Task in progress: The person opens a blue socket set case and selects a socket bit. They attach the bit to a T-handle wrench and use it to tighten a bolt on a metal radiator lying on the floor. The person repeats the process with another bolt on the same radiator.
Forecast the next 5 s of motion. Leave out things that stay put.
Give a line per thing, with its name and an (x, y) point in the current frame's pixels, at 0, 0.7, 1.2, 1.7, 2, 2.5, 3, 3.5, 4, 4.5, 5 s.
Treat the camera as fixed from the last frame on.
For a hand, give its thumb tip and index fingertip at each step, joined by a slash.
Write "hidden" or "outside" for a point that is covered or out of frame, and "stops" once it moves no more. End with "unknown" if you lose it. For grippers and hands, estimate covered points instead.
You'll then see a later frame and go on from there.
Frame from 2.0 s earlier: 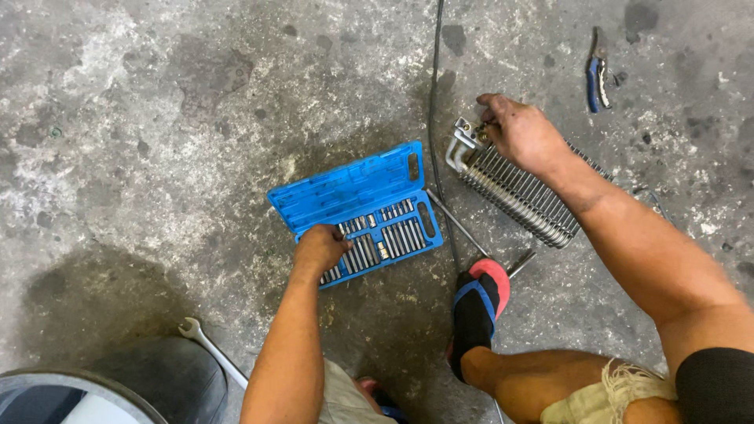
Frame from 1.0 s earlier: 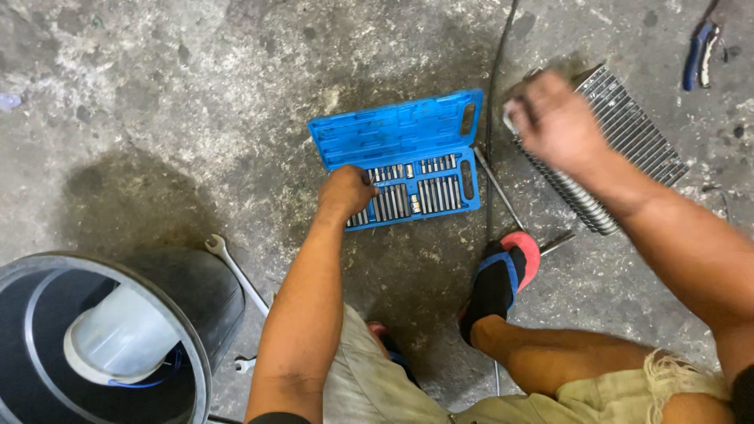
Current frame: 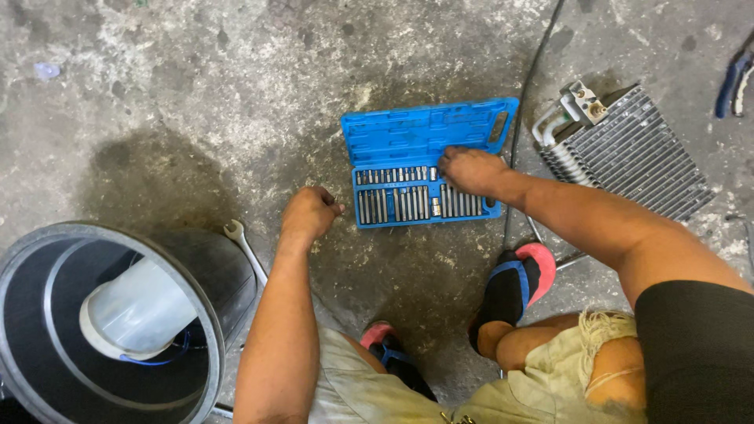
short steel socket bit: hidden (447, 168) (540, 122) (594, 92) (597, 91) (594, 94) (561, 135) (460, 168) (457, 170) (450, 174) hidden
small steel socket bit: hidden hidden (385, 180) (403, 178) (399, 176) (394, 177) (393, 177) (357, 185) (346, 192) stops
left hand: (342, 207)/(330, 205) (353, 203)/(340, 196) (393, 189)/(382, 182) (413, 188)/(402, 181) (408, 187)/(397, 180) (403, 187)/(393, 180) (401, 187)/(390, 182) (370, 194)/(360, 184) (358, 199)/(347, 192) (359, 199)/(348, 193) (360, 200)/(354, 190)
right hand: (449, 179)/(448, 168) (456, 181)/(448, 170) (524, 117)/(522, 100) (599, 95)/(598, 84) (600, 97)/(599, 84) (599, 100)/(602, 89) (550, 138)/(562, 125) (453, 178)/(457, 168) (458, 173)/(460, 168) (455, 185)/(449, 174) (454, 181)/(450, 173)

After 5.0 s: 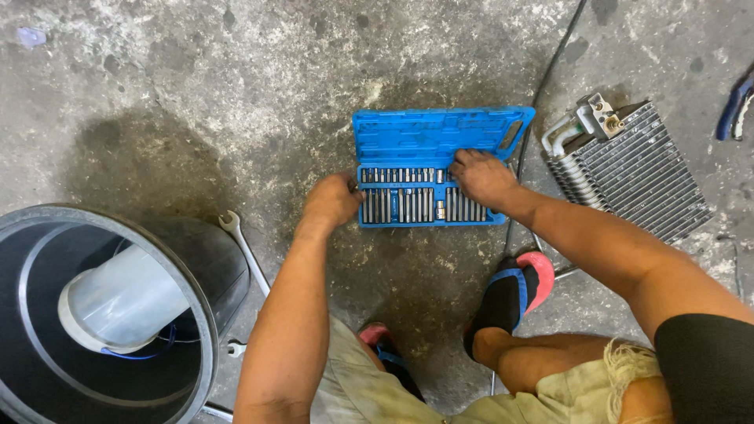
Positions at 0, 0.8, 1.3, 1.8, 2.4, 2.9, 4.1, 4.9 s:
left hand: (363, 195)/(357, 185) (371, 193)/(363, 185) (376, 192)/(367, 184) (377, 185)/(368, 180) (402, 200)/(380, 196) (398, 222)/(373, 202) (453, 259)/(446, 213) (459, 236)/(447, 211)
right hand: (458, 181)/(454, 173) (459, 175)/(457, 168) (471, 176)/(469, 164) (463, 195)/(458, 176) (484, 207)/(485, 192) (516, 226)/(518, 213) (475, 230)/(479, 214) (471, 229)/(478, 215)

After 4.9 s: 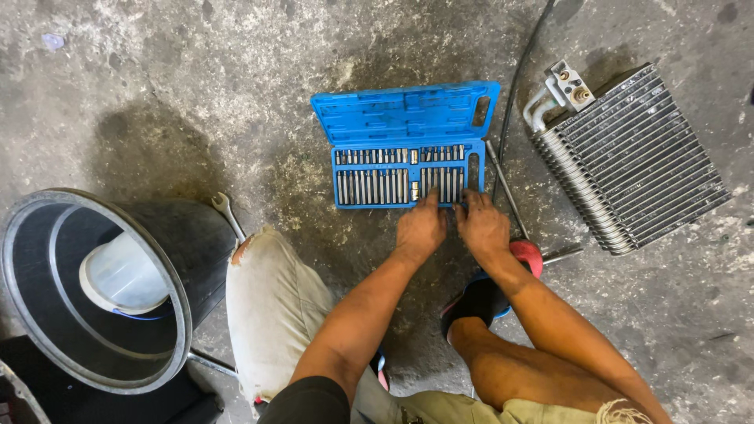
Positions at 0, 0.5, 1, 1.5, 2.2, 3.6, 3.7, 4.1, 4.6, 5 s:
dark steel socket bit: hidden (459, 195) (457, 193) (470, 194) (611, 105) (610, 60) (633, 64) hidden hidden hidden
left hand: (442, 212)/(434, 186) (457, 205)/(455, 187) (455, 195)/(453, 182) (466, 168)/(462, 159) (505, 146)/(505, 152) (454, 159)/(452, 161) (450, 155)/(448, 158) (431, 178)/(428, 167) (425, 176)/(422, 168) (433, 214)/(428, 202)
right hand: (457, 205)/(467, 191) (460, 194)/(467, 189) (461, 192)/(464, 187) (462, 193)/(466, 184) (601, 110)/(610, 102) (596, 66)/(613, 58) (613, 62)/(633, 60) (470, 182)/(475, 174) (468, 183)/(468, 174) (471, 162)/(472, 155)

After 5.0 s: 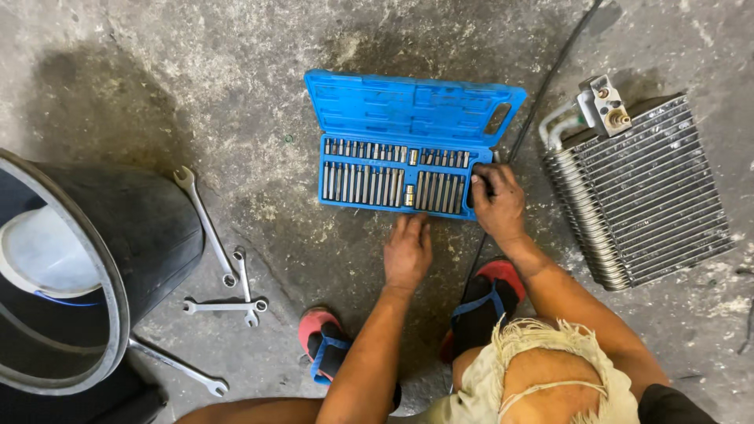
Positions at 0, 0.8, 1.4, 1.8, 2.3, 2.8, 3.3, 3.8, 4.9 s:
T-handle wrench: (497, 158) (497, 158) (497, 158) (497, 158) (497, 158) (497, 158) (497, 158) (497, 158) (524, 207)
left hand: (427, 227)/(423, 213) (413, 220)/(396, 196) (391, 215)/(371, 194) (389, 215)/(372, 197) (383, 205)/(374, 195) (382, 205)/(371, 196) (603, 111)/(650, 90) (618, 95)/(653, 78) (617, 129)/(624, 111)
right hand: (475, 178)/(477, 170) (434, 220)/(431, 206) (431, 219)/(430, 205) (431, 219)/(430, 204) (432, 219)/(432, 202) (430, 219)/(430, 204) (429, 225)/(427, 198) (423, 221)/(424, 201) (496, 221)/(508, 208)

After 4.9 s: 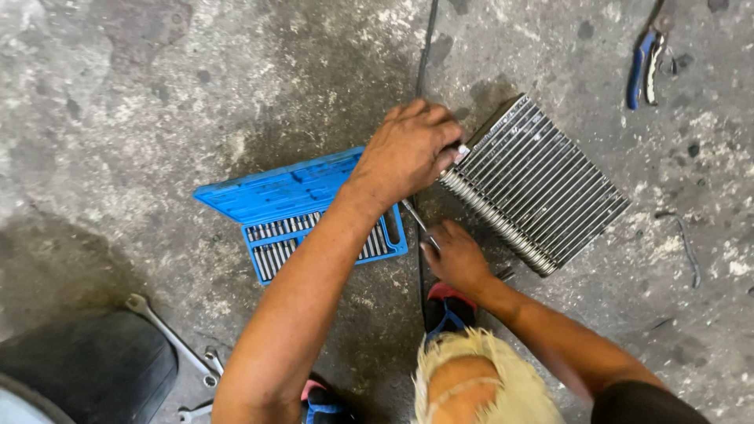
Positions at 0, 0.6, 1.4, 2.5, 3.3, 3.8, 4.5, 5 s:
T-handle wrench: (429, 236) (444, 240) (507, 212) (729, 157) (658, 141) (628, 152) (503, 206) (523, 216)
finned metal radiator: (534, 184) (534, 184) (534, 184) (534, 184) (534, 184) (566, 190) stops
long steel socket bit: hidden (452, 127) (468, 119) (468, 123) (477, 128) (447, 204) (378, 248) (364, 254)
left hand: (457, 157)/(457, 141) (460, 140)/(464, 118) (469, 148)/(471, 125) (476, 137)/(472, 117) (488, 144)/(487, 118) (495, 162)/(434, 85) (523, 149)/(442, 109) (518, 129)/(462, 105)
right hand: (422, 250)/(430, 234) (447, 248)/(457, 236) (492, 239)/(497, 236) outside outside outside (572, 156)/(698, 156) unknown

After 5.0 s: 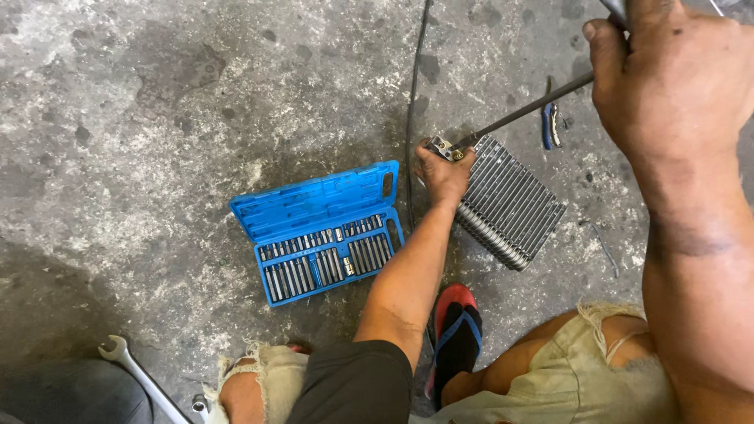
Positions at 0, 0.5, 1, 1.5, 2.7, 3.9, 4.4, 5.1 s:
T-handle wrench: (544, 100) (533, 111) (536, 107) (553, 104) (519, 110) hidden (638, 105) (553, 168)
finned metal radiator: (503, 200) (505, 201) (508, 201) (509, 203) (499, 215) (554, 234) stops
long steel socket bit: (457, 146) (459, 146) (460, 148) (465, 149) hidden (426, 101) (426, 87) (491, 76)
left hand: (472, 151)/(431, 141) (477, 147)/(424, 135) (474, 151)/(430, 142) (469, 150)/(428, 144) (474, 154)/(436, 135) (434, 100)/(430, 79) (429, 92)/(421, 56) (495, 84)/(479, 49)
right hand: (610, 42)/(633, 13) (583, 45)/(628, 37) (585, 54)/(609, 37) (620, 52)/(625, 42) (567, 76)/(558, 80) unknown

